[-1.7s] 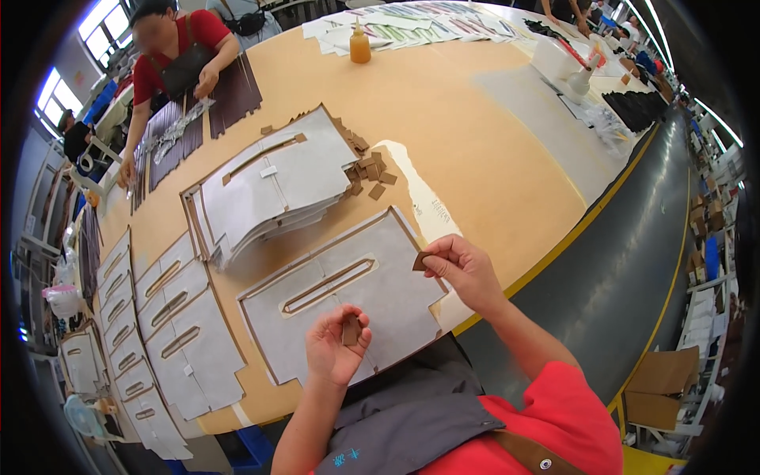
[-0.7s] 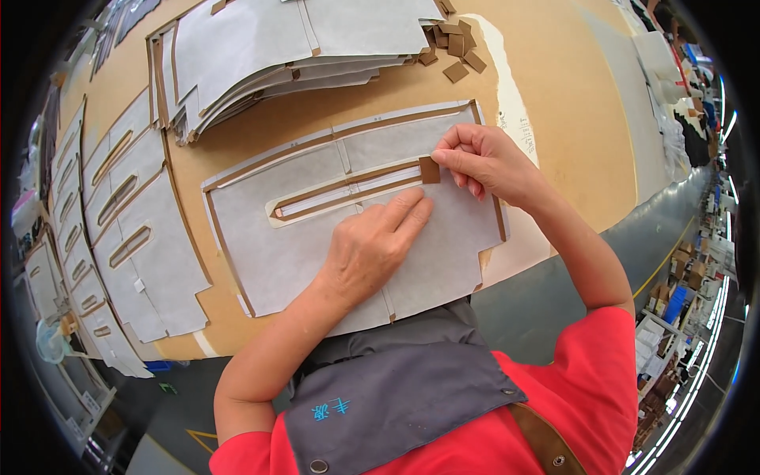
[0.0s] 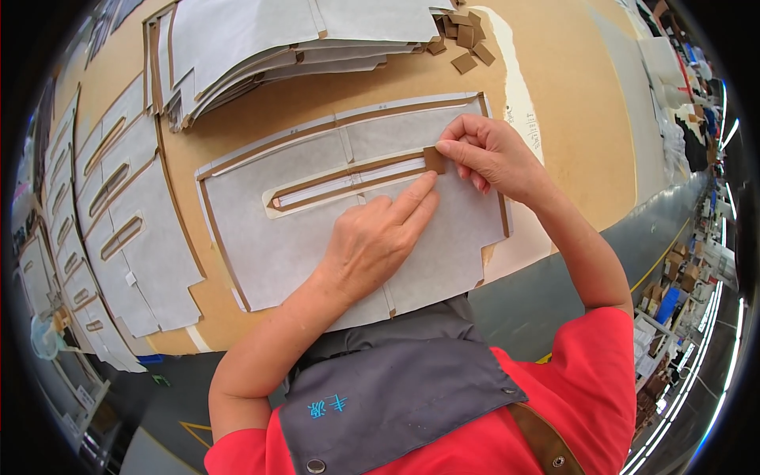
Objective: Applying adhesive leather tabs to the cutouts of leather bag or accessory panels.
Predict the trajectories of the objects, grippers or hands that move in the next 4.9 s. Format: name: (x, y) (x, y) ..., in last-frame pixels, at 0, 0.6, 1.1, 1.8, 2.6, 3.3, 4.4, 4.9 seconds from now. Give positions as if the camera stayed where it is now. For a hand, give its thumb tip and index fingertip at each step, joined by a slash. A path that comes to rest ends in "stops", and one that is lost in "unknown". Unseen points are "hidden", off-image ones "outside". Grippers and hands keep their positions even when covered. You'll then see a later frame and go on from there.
small brown leather tab: hidden hidden hidden hidden hidden (316, 260) (265, 225) (279, 202)
left hand: (410, 217)/(424, 199) (412, 217)/(426, 198) (411, 213)/(427, 194) (422, 154)/(399, 136) (420, 137)/(390, 115) (263, 206)/(335, 180) (249, 224)/(251, 220) (268, 202)/(265, 200)
right hand: (441, 143)/(448, 153) (442, 143)/(449, 149) (439, 145)/(452, 149) (424, 206)/(419, 170) (451, 217)/(456, 186) (353, 298)/(337, 275) (331, 250)/(311, 219) (336, 248)/(314, 221)

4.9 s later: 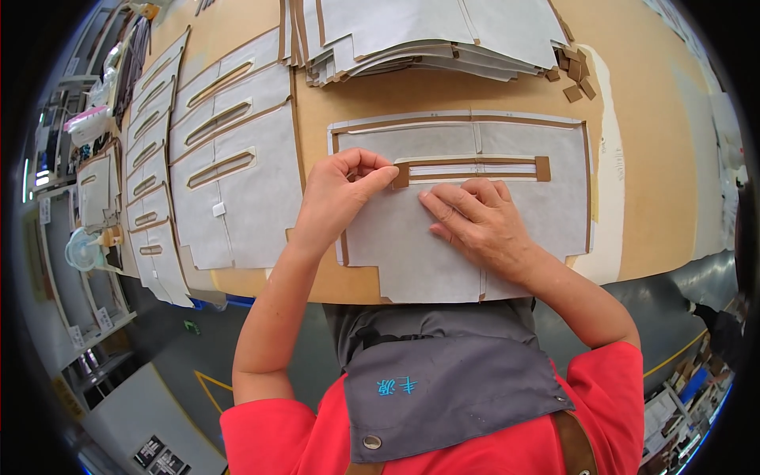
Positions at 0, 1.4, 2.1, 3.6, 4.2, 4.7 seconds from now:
grey panel with brown-edged slot: (469, 199) (469, 199) (469, 199) (469, 199) (475, 197) (463, 37)
small brown leather tab: (543, 169) (543, 169) (543, 169) (543, 169) (548, 175) (546, 11)
small brown leather tab: (400, 175) (397, 172) (401, 170) (397, 164) (395, 167) (355, 14)
left hand: (391, 171)/(386, 170) (386, 167)/(380, 169) (391, 163)/(378, 158) (399, 195)/(396, 158) (359, 180)/(338, 147) (305, 70)/(310, 76)
right hand: (440, 230)/(430, 198) (439, 231)/(426, 199) (422, 225)/(409, 181) (539, 188)/(544, 155) (572, 168)/(576, 165) (583, 5)/(582, 18)

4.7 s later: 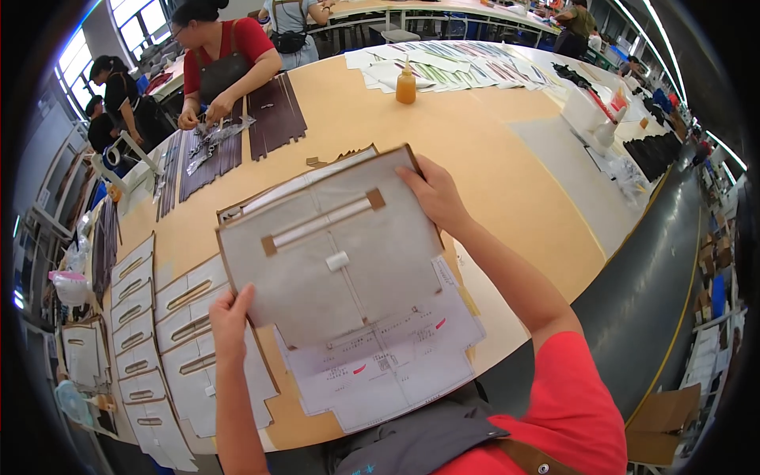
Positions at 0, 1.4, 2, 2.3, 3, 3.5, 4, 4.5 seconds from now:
grey panel with brown-edged slot: (332, 246) (317, 213) stops
grey panel with brown-edged slot: (207, 379) (207, 379) (205, 396) (298, 374) (382, 351) stops
small brown leather tab: (375, 198) (349, 183) stops
small brown leather tab: (268, 246) (268, 216) stops
left hand: (248, 289)/(252, 292) (211, 412)/(209, 404) (184, 426)/(181, 414) (205, 413)/(202, 401) (320, 366)/(316, 356) (330, 365)/(330, 352) (322, 369)/(323, 355) (319, 367)/(318, 356)
right hand: (402, 170)/(408, 177) (250, 319)/(247, 303) (200, 369)/(200, 355) (333, 297)/(335, 290) (441, 273)/(443, 266) (445, 266)/(447, 246) (445, 314)/(433, 300) (445, 313)/(434, 301)

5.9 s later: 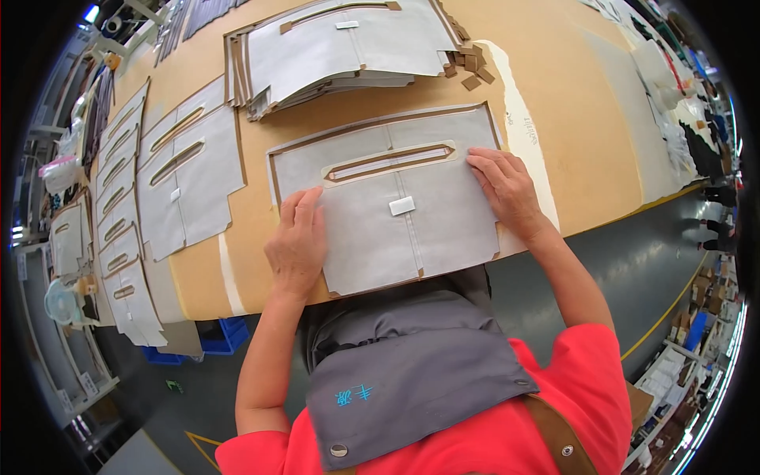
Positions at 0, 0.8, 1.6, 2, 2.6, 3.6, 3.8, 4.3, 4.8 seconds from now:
small brown leather tab: hidden (354, 227) (413, 206) (416, 213) (416, 217) (432, 206) (466, 180) (468, 150) (454, 157)
left hand: (318, 207)/(320, 191) (305, 175)/(370, 169) (392, 201)/(415, 191) (406, 210)/(416, 192) (405, 205)/(417, 191) (403, 195)/(426, 187) (400, 180)/(422, 183) (446, 195)/(453, 182) (441, 201)/(448, 186)
right hand: (479, 171)/(471, 156) (451, 192)/(449, 170) (429, 217)/(429, 208) (428, 226)/(427, 219) (433, 222)/(432, 213) (439, 213)/(442, 206) (470, 187)/(473, 177) (475, 137)/(476, 146) (459, 142)/(463, 153)

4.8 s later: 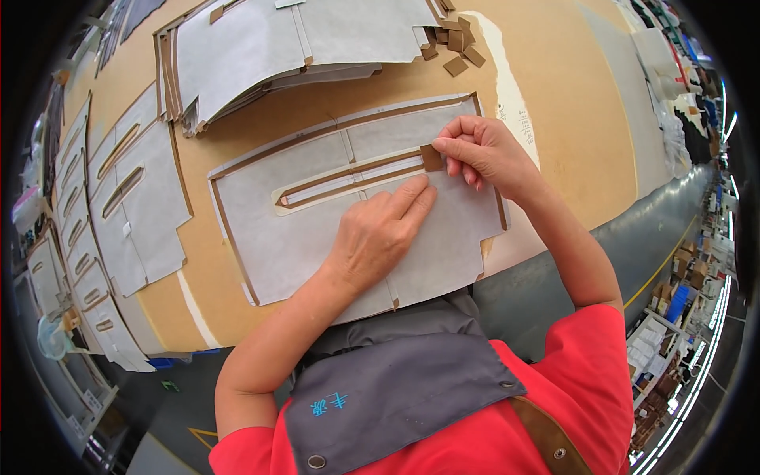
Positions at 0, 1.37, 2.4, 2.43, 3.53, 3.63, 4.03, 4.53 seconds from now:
small brown leather tab: hidden hidden hidden hidden hidden hidden (327, 243) (358, 275)
left hand: (416, 211)/(424, 195) (416, 214)/(425, 194) (411, 140)/(407, 132) (413, 140)/(408, 132) (412, 129)/(392, 123) (380, 118)/(366, 119) (261, 193)/(347, 172) (329, 265)/(349, 251)
right hand: (438, 141)/(443, 153) (439, 139)/(446, 146) (452, 184)/(448, 158) (451, 185)/(446, 159) (441, 192)/(431, 161) (440, 192)/(429, 161) (363, 251)/(350, 234) (375, 268)/(371, 273)

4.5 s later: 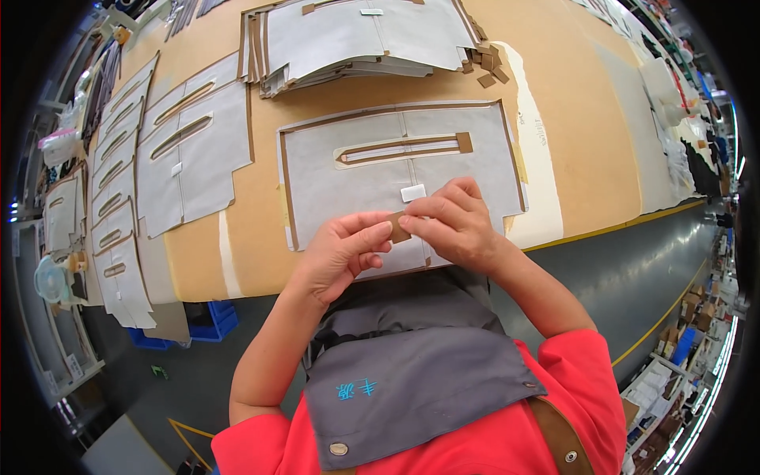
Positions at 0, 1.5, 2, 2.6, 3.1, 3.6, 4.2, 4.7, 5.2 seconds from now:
grey panel with brown-edged slot: (406, 178) (406, 178) (406, 178) (406, 178) (406, 178) (406, 178) (406, 178) (406, 178) (426, 149)
small brown leather tab: (464, 142) (464, 142) (464, 142) (464, 142) (464, 142) (464, 142) (464, 142) (464, 142) (511, 97)
small brown leather tab: (400, 227) (338, 167) (339, 166) (340, 165) (340, 161) (342, 160) (342, 160) (342, 160) (330, 137)
left hand: (376, 215)/(391, 214) (330, 160)/(326, 166) (331, 160)/(325, 165) (330, 159)/(326, 165) (331, 158)/(325, 164) (344, 183)/(337, 152) (340, 190)/(338, 157) (340, 186)/(336, 152) (298, 160)/(291, 140)
right hand: (415, 224)/(414, 222) (395, 199)/(386, 182) (395, 198)/(385, 181) (363, 221)/(349, 178) (361, 215)/(352, 175) (464, 169)/(462, 134) (464, 177)/(462, 145) (508, 121)/(517, 103) (559, 87)/(549, 77)

